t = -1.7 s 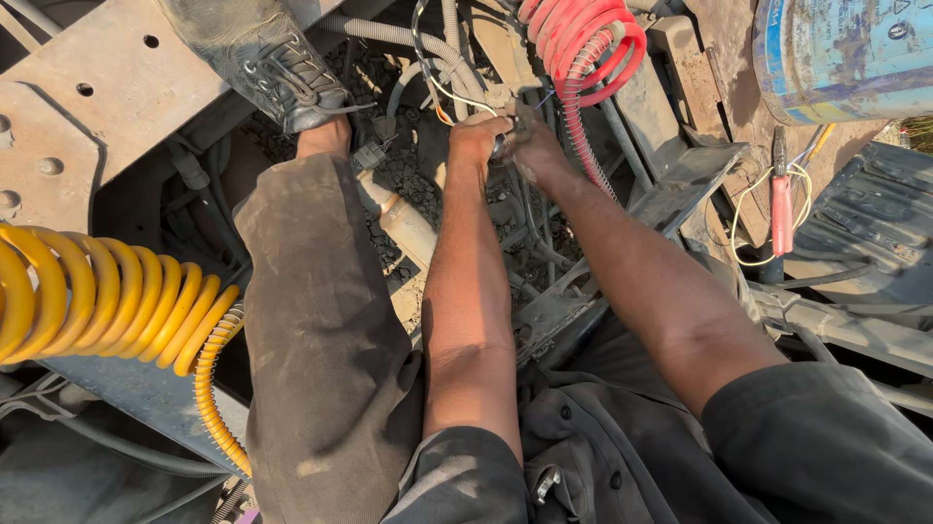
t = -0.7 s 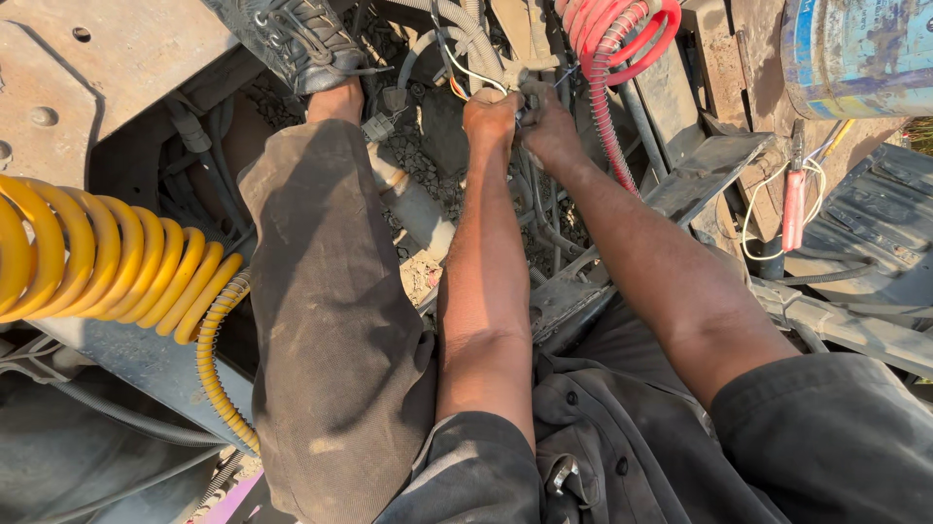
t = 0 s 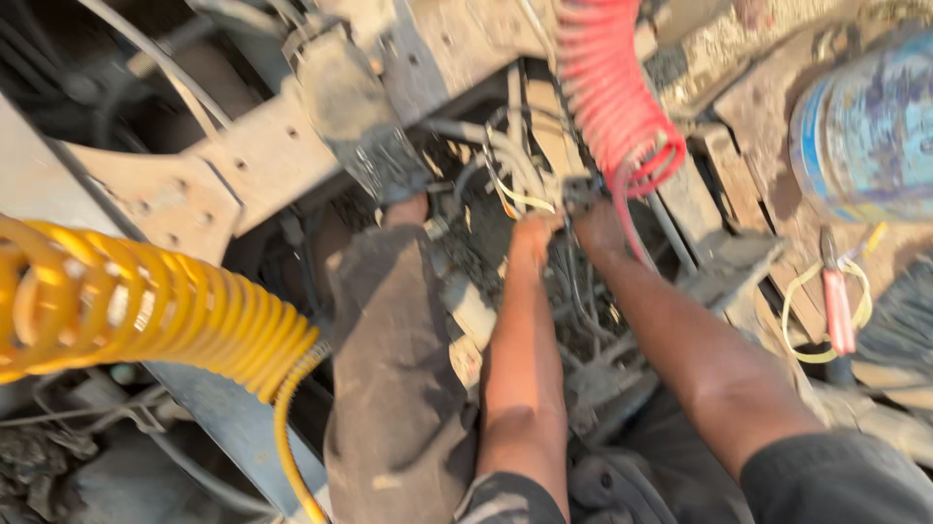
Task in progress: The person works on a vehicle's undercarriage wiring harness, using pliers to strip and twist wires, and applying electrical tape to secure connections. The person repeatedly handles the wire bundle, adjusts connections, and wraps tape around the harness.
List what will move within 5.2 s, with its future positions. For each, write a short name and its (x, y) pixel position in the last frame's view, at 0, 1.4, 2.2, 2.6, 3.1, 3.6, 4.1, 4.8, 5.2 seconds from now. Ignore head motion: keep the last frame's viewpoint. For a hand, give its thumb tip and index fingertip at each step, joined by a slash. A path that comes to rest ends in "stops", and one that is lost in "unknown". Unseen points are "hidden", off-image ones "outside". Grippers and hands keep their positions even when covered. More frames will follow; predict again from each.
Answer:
roll of black electrical tape: hidden hidden hidden (490, 170) (532, 220) (512, 197) (510, 203) (515, 188) (520, 191)
bundle of coloured harness wires: (548, 207) (544, 211) (546, 204) (533, 215) (546, 200) (529, 198) (521, 197) (529, 191) (534, 188)
left hand: (569, 205)/(562, 209) (404, 294)/(406, 277) (288, 395)/(309, 361) (385, 312)/(379, 291) (545, 196)/(539, 209) (527, 196)/(528, 193) (506, 198)/(513, 188) (513, 186)/(517, 183) (526, 177)/(531, 176)
right hand: (567, 202)/(586, 201) (558, 216)/(591, 190) (541, 215)/(545, 217) (537, 232)/(533, 226) (624, 229)/(620, 212) (543, 231)/(549, 192) (545, 229)/(539, 202) (544, 229)/(548, 215) (552, 222)/(547, 204)

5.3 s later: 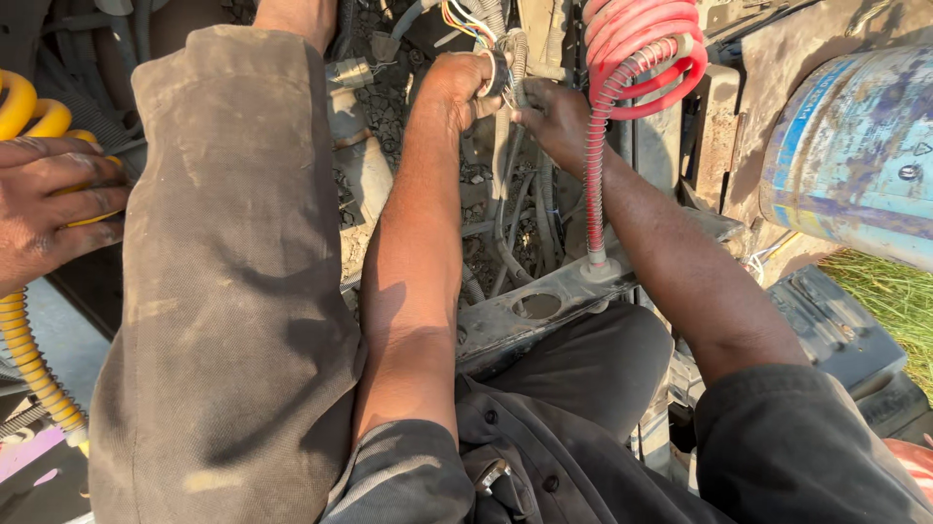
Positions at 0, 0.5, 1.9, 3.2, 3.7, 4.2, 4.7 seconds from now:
roll of black electrical tape: (491, 73) (504, 60) (506, 80) (492, 107) (533, 79) (521, 74) outside
bundle of coloured harness wires: (507, 76) (510, 83) (526, 91) (502, 104) (537, 120) (542, 102) (516, 98)
left hand: (501, 55)/(508, 58) (498, 49)/(488, 54) (504, 68)/(518, 75) (494, 99)/(485, 93) (522, 72)/(522, 82) (513, 69)/(520, 87) outside
right hand: (512, 116)/(516, 88) (513, 121)/(515, 93) (520, 110)/(536, 87) (501, 125)/(490, 105) (535, 146)/(536, 121) (541, 120)/(547, 107) (509, 109)/(496, 87)

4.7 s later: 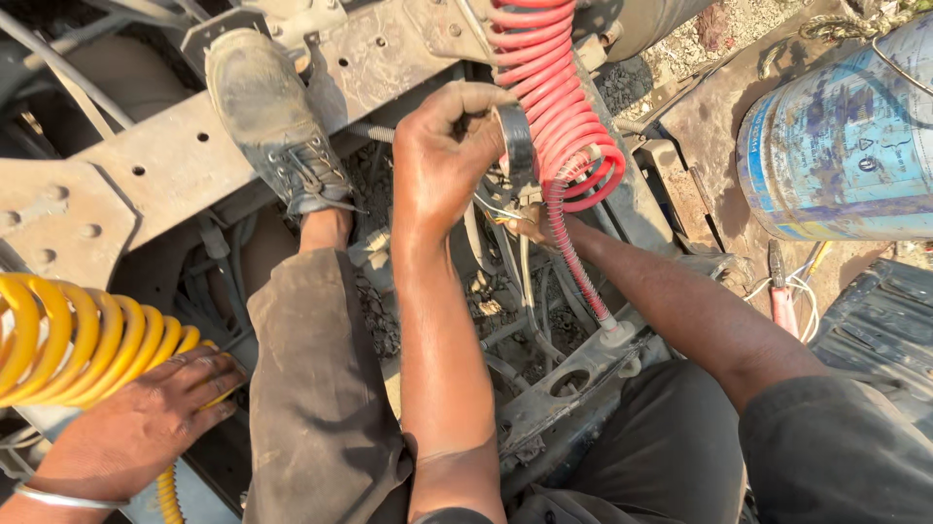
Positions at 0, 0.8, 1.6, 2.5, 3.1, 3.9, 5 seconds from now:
bundle of coloured harness wires: (510, 214) (497, 205) (502, 204) (526, 218) (525, 208) (535, 214) (512, 204)
left hand: (502, 134)/(498, 117) (196, 426)/(233, 394) (236, 407)/(267, 380) (517, 234)/(524, 233) (526, 186)/(530, 193) (536, 192)/(541, 202) (519, 198)/(525, 212)
right hand: (507, 224)/(492, 211) (505, 212)/(498, 193) (512, 211)/(508, 218) (540, 201)/(537, 206) (540, 225)/(546, 213) (535, 227)/(540, 223) (527, 197)/(525, 204)

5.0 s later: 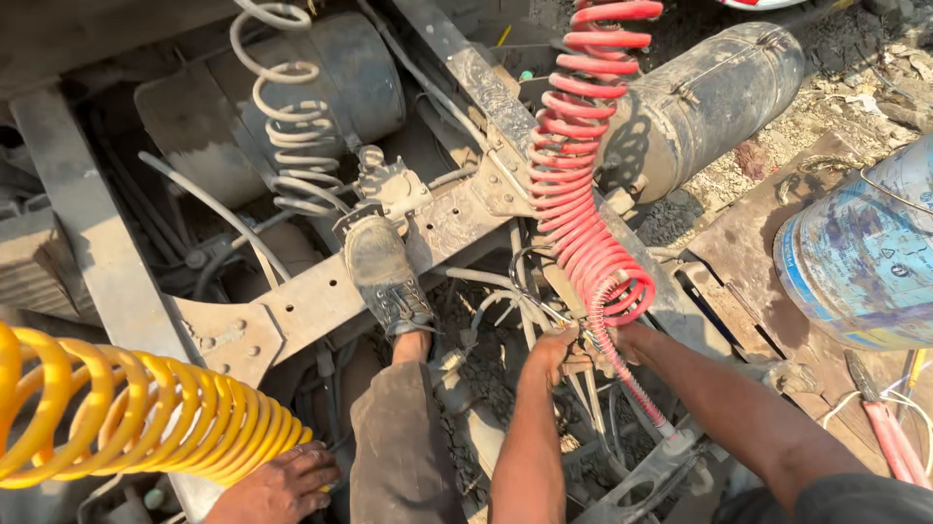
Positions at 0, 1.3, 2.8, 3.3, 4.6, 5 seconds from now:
bundle of coloured harness wires: (571, 326) (564, 322) (591, 334) (575, 325) hidden hidden
left hand: (576, 320)/(584, 333) (562, 307)/(564, 329) (582, 326)/(599, 338) (590, 316)/(594, 340) unknown
right hand: (585, 320)/(584, 326) (575, 332)/(581, 334) (600, 320)/(595, 335) (591, 327)/(594, 334) (779, 381)/(766, 367) (868, 375)/(875, 378)

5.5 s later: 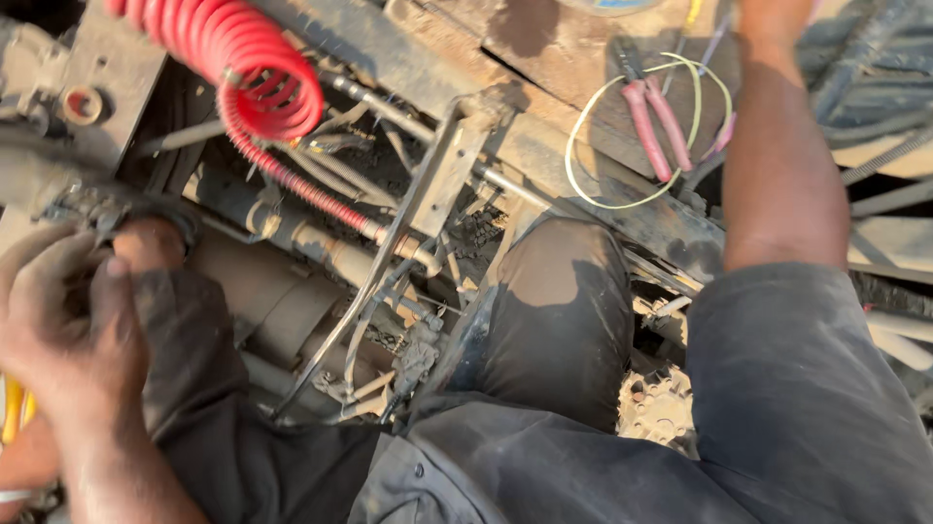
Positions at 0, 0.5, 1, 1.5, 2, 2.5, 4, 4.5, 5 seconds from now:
bundle of coloured harness wires: hidden (298, 156) (298, 156) (370, 112) (402, 51) (379, 22) (382, 20) (378, 26) (383, 17)
white cable tie: hidden (350, 92) (371, 94) (380, 95) (425, 56) (362, 31) hidden hidden hidden
left hand: (110, 273)/(96, 261) (361, 126)/(346, 93) (175, 155)/(203, 155) (382, 101)/(389, 112) (404, 67)/(401, 64) (353, 15)/(349, 34) (367, 38)/(367, 40) unknown

